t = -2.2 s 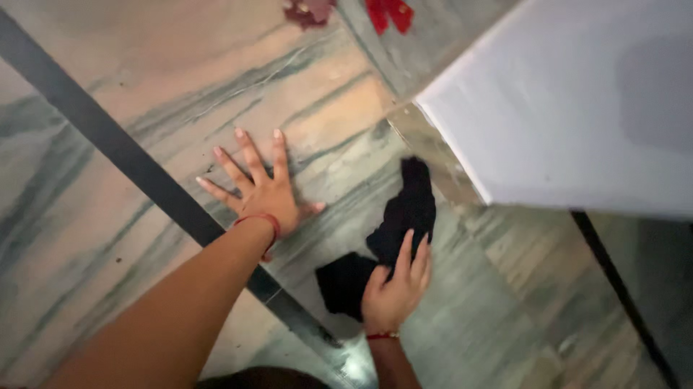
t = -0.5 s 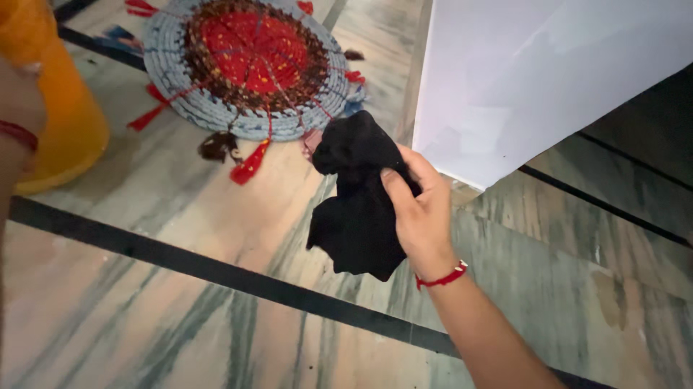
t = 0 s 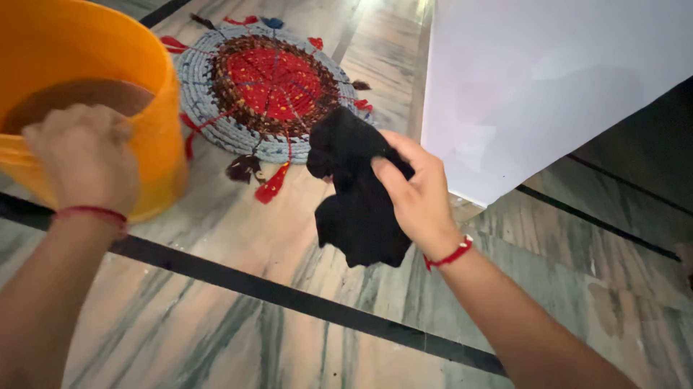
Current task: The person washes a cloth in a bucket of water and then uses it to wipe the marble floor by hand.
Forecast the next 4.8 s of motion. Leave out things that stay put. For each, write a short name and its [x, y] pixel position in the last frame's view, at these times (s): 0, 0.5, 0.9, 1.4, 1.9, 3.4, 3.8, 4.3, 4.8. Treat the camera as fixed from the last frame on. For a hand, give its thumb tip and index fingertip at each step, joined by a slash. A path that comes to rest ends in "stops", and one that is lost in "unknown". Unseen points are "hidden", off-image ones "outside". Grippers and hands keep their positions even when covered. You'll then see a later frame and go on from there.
black cloth: [360, 189] [307, 144] [374, 261] [345, 266] [335, 283] [340, 279] [345, 262] [372, 248] [322, 297]
orange plastic bucket: [87, 113] [223, 219] [364, 303] [360, 290] stops
left hand: [109, 146]/[119, 145] [263, 300]/[284, 292] outside [308, 312]/[296, 309] [299, 318]/[295, 313] [310, 278]/[318, 267] [322, 265]/[330, 222] [382, 228]/[364, 209] [304, 292]/[300, 285]
right hand: [377, 162]/[366, 139] [326, 99]/[303, 66] [343, 226]/[316, 210] [361, 235]/[331, 233] [350, 286]/[314, 263] [352, 270]/[328, 271] [365, 242]/[335, 247] [428, 175]/[404, 177] [321, 291]/[312, 286]

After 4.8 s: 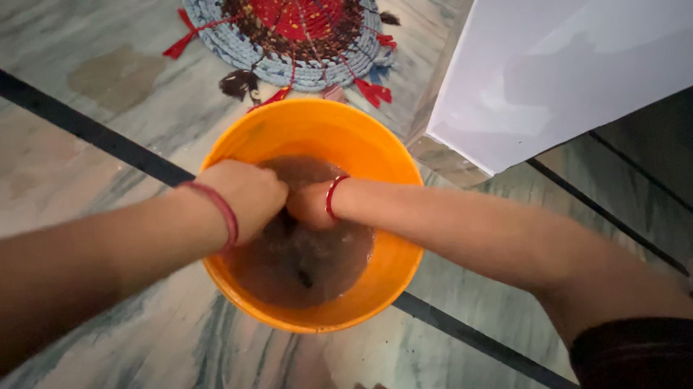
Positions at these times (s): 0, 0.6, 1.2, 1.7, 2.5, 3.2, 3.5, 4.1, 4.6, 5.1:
black cloth: [290, 229] [389, 113] [304, 210] [338, 177] [328, 174] [393, 121] [337, 202] [328, 208] [378, 133] [355, 153]
left hand: [265, 217]/[265, 211] [317, 180]/[315, 154] [296, 229]/[298, 219] [356, 149]/[361, 127] [353, 143]/[339, 133] [332, 153]/[330, 132] [329, 189]/[327, 184] [314, 193]/[313, 192] [382, 167]/[362, 133] [346, 129]/[347, 107]
right hand: [294, 226]/[287, 219] [470, 8]/outside [314, 224]/[296, 218] [371, 172]/[348, 132] [373, 156]/[373, 101] [483, 39]/[461, 24] [368, 173]/[342, 162] [351, 191]/[328, 179] [489, 55]/[447, 70] [406, 113]/[399, 60]

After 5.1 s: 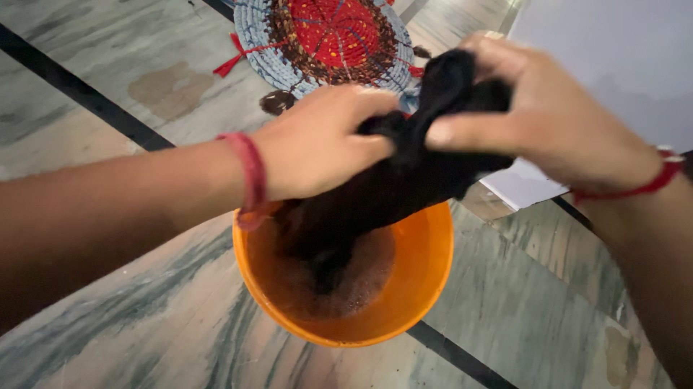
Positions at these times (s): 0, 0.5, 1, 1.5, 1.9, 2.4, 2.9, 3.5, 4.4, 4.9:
black cloth: [390, 173] [376, 199] [366, 202] [326, 243] [377, 186] [441, 130] [352, 212] [386, 196] [338, 247] [406, 144]
left hand: [384, 151]/[386, 130] [399, 154]/[395, 136] [326, 188]/[319, 175] [286, 227]/[287, 227] [341, 239]/[355, 173] [348, 233]/[359, 206] [312, 245]/[316, 233] [417, 169]/[426, 153] [321, 239]/[330, 231] [405, 126]/[433, 92]
right hand: [444, 140]/[440, 93] [397, 180]/[391, 143] [411, 150]/[397, 144] [311, 241]/[308, 234] [424, 160]/[380, 158] [557, 55]/[514, 43] [386, 195]/[362, 181] [398, 225]/[378, 133] [396, 217]/[366, 148] [379, 200]/[374, 141]

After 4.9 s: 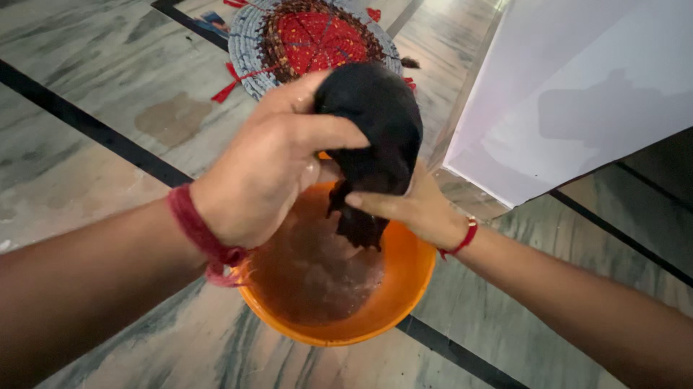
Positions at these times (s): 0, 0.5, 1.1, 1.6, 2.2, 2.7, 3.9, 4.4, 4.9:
black cloth: [370, 151] [323, 189] [342, 161] [355, 175] [364, 185] [360, 201] [349, 224] [348, 211] [363, 169]
left hand: [356, 136]/[380, 104] [280, 219]/[258, 117] [343, 127]/[320, 89] [345, 117]/[322, 105] [367, 157]/[355, 103] [320, 191]/[351, 159] [324, 188]/[351, 160] [309, 221]/[311, 202] [352, 205]/[322, 162]
right hand: [355, 205]/[350, 151] [357, 200]/[335, 138] [364, 153]/[351, 111] [366, 161]/[332, 153] [360, 205]/[339, 202] [366, 242]/[338, 240] [374, 257]/[326, 260] [349, 242]/[336, 191] [375, 202]/[360, 153]

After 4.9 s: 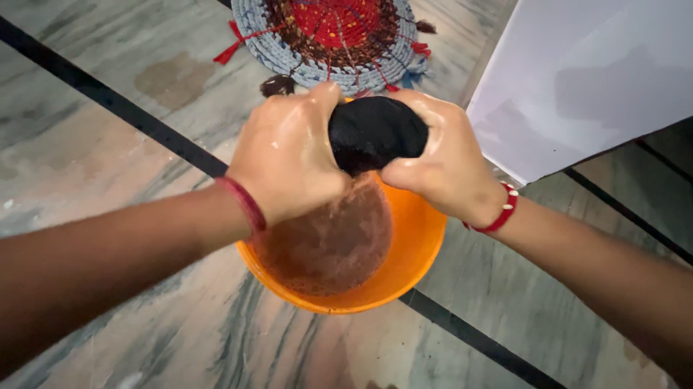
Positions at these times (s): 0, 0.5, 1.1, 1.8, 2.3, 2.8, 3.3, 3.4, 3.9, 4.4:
black cloth: [374, 132] [378, 120] [339, 92] [217, 56] outside [583, 165] outside outside outside outside
orange plastic bucket: [340, 209] [340, 209] [345, 204] [114, 87] [41, 65] hidden hidden hidden hidden hidden
left hand: [361, 172]/[329, 124] [359, 159]/[343, 96] [270, 134]/[258, 137] outside outside [559, 149]/[550, 120] outside outside outside outside
right hand: [385, 168]/[371, 114] [394, 157]/[393, 119] [354, 142]/[361, 80] [233, 105]/[244, 24] outside outside/[692, 147] outside outside outside outside

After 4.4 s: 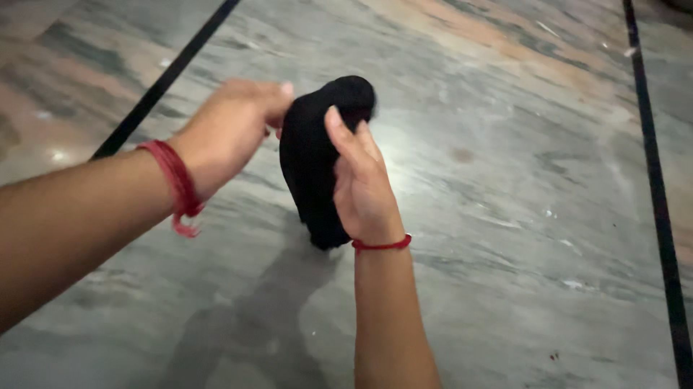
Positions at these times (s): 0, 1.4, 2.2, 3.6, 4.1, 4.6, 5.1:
black cloth: [319, 157] [462, 48] [377, 151] [495, 204] [506, 211] [404, 184] [213, 122]
left hand: [297, 87]/[298, 122] [296, 19]/[282, 15] [246, 117]/[221, 102] [511, 172]/[497, 166] [384, 155]/[392, 138] [283, 117]/[283, 103] [182, 87]/[177, 76]
right hand: [342, 114]/[322, 92] outside [564, 279]/[568, 278] [533, 273]/[552, 263] [505, 207]/[541, 194] [382, 188]/[402, 155] [181, 139]/[185, 103]

